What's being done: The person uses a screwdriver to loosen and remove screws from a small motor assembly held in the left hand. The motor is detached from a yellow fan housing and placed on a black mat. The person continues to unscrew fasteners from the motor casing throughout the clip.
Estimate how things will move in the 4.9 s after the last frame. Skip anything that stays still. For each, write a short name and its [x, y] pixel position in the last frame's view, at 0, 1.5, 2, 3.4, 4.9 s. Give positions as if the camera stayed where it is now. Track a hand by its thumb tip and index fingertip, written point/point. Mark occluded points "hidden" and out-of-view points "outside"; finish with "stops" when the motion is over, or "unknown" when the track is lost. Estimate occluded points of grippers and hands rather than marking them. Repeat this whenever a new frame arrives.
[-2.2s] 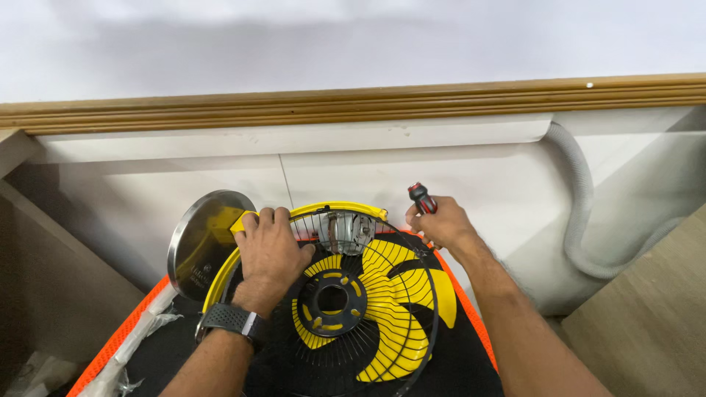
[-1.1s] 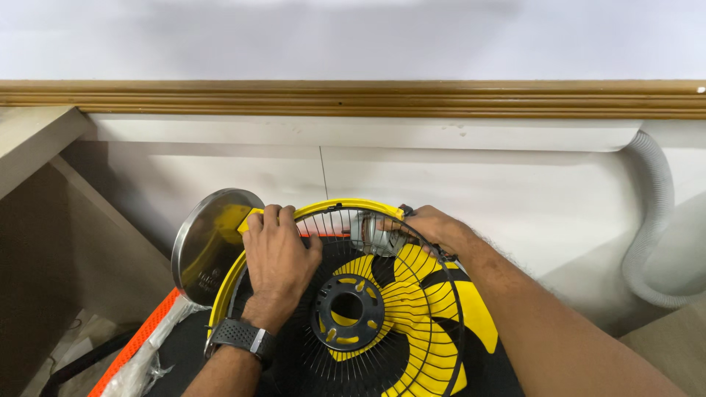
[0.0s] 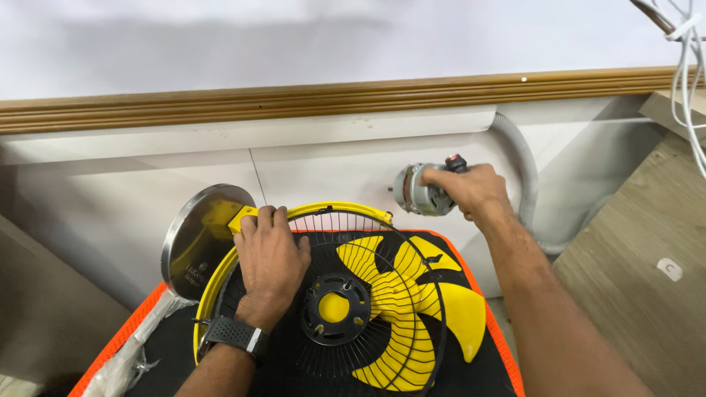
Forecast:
red and black screwdriver: [455, 167] [351, 238] [330, 257] [405, 254] [393, 249]
silver fan motor: [422, 190] [315, 262] [287, 270] [282, 284] [268, 285]
yellow fan housing with black grille and steel base: [314, 296] [282, 372] stops
left hand: [303, 242]/[280, 211] [292, 218]/[307, 235] [297, 271]/[267, 248] [292, 273]/[245, 250] [282, 277]/[229, 254]
right hand: [424, 177]/[452, 199] [303, 283]/[359, 226] [297, 297]/[336, 255] [397, 248]/[397, 247] [389, 250]/[390, 239]

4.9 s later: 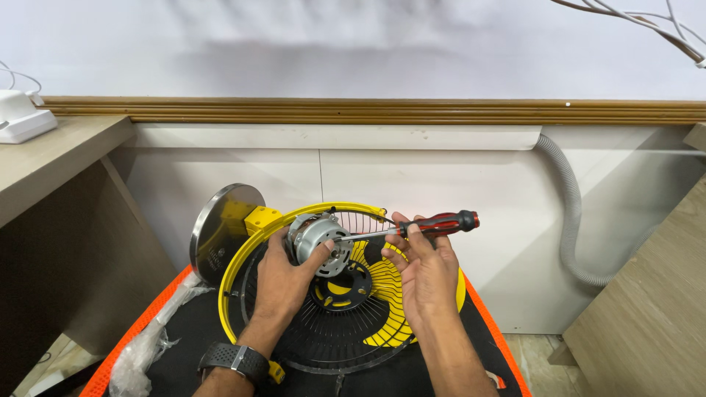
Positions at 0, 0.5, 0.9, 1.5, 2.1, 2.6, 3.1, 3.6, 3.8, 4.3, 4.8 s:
red and black screwdriver: [417, 228] [416, 234] [421, 231] [456, 238] [459, 241] [455, 240] [451, 236] stops
silver fan motor: [320, 244] [319, 245] [326, 242] [357, 241] [360, 240] [358, 240] stops
left hand: [328, 246]/[287, 232] [328, 246]/[286, 232] [336, 245]/[296, 229] [364, 242]/[327, 225] [369, 239]/[331, 224] [365, 238]/[330, 225] stops
right hand: [414, 226]/[415, 222] [413, 232]/[419, 222] [420, 233]/[428, 221] [448, 235]/[458, 229] [445, 234]/[459, 234] [444, 233]/[457, 228] [450, 234]/[458, 223] [450, 236]/[462, 221] [443, 230]/[458, 227] [449, 235]/[460, 223] [450, 232]/[457, 223]

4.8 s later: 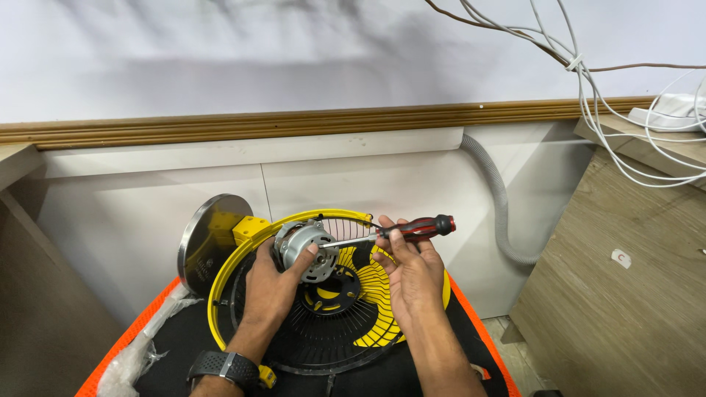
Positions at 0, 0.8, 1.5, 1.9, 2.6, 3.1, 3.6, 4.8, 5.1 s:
red and black screwdriver: [395, 233] [398, 232] [396, 233] [394, 233] [390, 234] [387, 233] [367, 230] stops
silver fan motor: [306, 250] [308, 249] [307, 249] [306, 250] [302, 251] [300, 252] [290, 253] [285, 254] [285, 255]
left hand: [313, 249]/[275, 242] [314, 248]/[278, 240] [314, 247]/[276, 239] [312, 249]/[275, 241] [310, 249]/[270, 243] [307, 250]/[268, 243] [297, 250]/[260, 245] [293, 251]/[247, 246] [294, 253]/[253, 246]
right hand: [395, 232]/[400, 223] [396, 229]/[401, 224] [400, 230]/[400, 222] [395, 231]/[398, 225] [400, 233]/[398, 224] [397, 229]/[392, 223] [377, 220]/[375, 219] [376, 230]/[375, 228] [366, 228]/[366, 229]

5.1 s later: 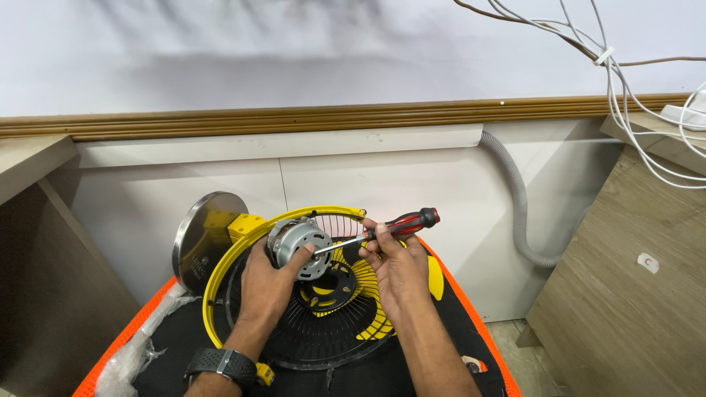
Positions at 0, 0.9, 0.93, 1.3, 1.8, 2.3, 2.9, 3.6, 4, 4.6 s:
right hand: [382, 225]/[383, 225] [375, 225]/[383, 224] [378, 225]/[384, 224] [375, 226]/[385, 228] [370, 231]/[379, 229] [385, 222]/[385, 229] [406, 223]/[396, 227] [388, 225]/[394, 228] [388, 228]/[389, 221] [379, 225]/[390, 227]

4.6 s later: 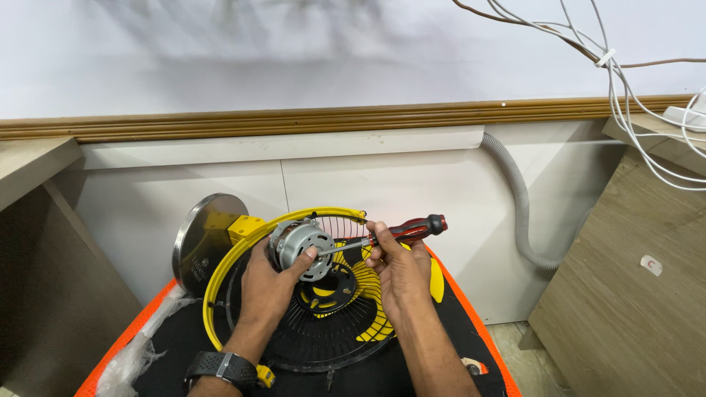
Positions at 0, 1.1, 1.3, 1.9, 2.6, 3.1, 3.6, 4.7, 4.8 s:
red and black screwdriver: [388, 236] [390, 240] [377, 236] [370, 233] [378, 235] stops
silver fan motor: [302, 249] [300, 250] [291, 251] stops
left hand: [313, 253]/[276, 239] [311, 269]/[259, 244] [302, 269]/[259, 248] [301, 267]/[258, 251] [295, 265]/[253, 248] stops
right hand: [383, 227]/[394, 229] [400, 228]/[395, 233] [377, 226]/[376, 223] [366, 229]/[368, 228] [376, 231]/[382, 221] [376, 224]/[384, 226] [383, 230]/[388, 225] [380, 231]/[384, 229] [379, 227]/[382, 230]

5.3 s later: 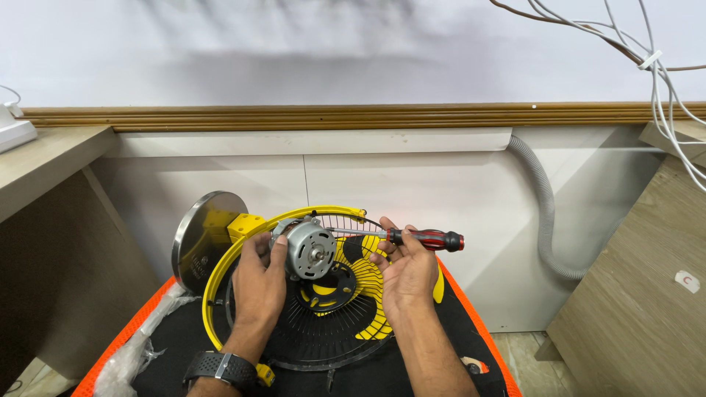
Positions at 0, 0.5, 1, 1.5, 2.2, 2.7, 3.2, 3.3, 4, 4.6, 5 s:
red and black screwdriver: [403, 236] [411, 242] [409, 243] [407, 234] [409, 238] [414, 246] [414, 247] [414, 248] [381, 243] [362, 258] [356, 268]
silver fan motor: [306, 248] [305, 248] [304, 249] [302, 248] [303, 247] [304, 240] [327, 255] [326, 254] [307, 246] stops
left hand: [280, 240]/[265, 235] [300, 240]/[269, 229] [307, 248]/[269, 238] [314, 256]/[268, 241] [319, 265]/[268, 244] [317, 254]/[271, 243] [335, 282]/[304, 234] [333, 281]/[304, 234] [315, 261]/[280, 236] [316, 251]/[289, 221] [321, 254]/[292, 221]
right hand: [408, 231]/[406, 228] [418, 232]/[411, 235] [408, 234]/[414, 232] [399, 232]/[406, 224] [399, 224]/[399, 225] [428, 226]/[410, 238] [416, 226]/[401, 237] [416, 226]/[401, 236] [351, 229]/[349, 214] [336, 254]/[359, 243] [333, 261]/[352, 246]

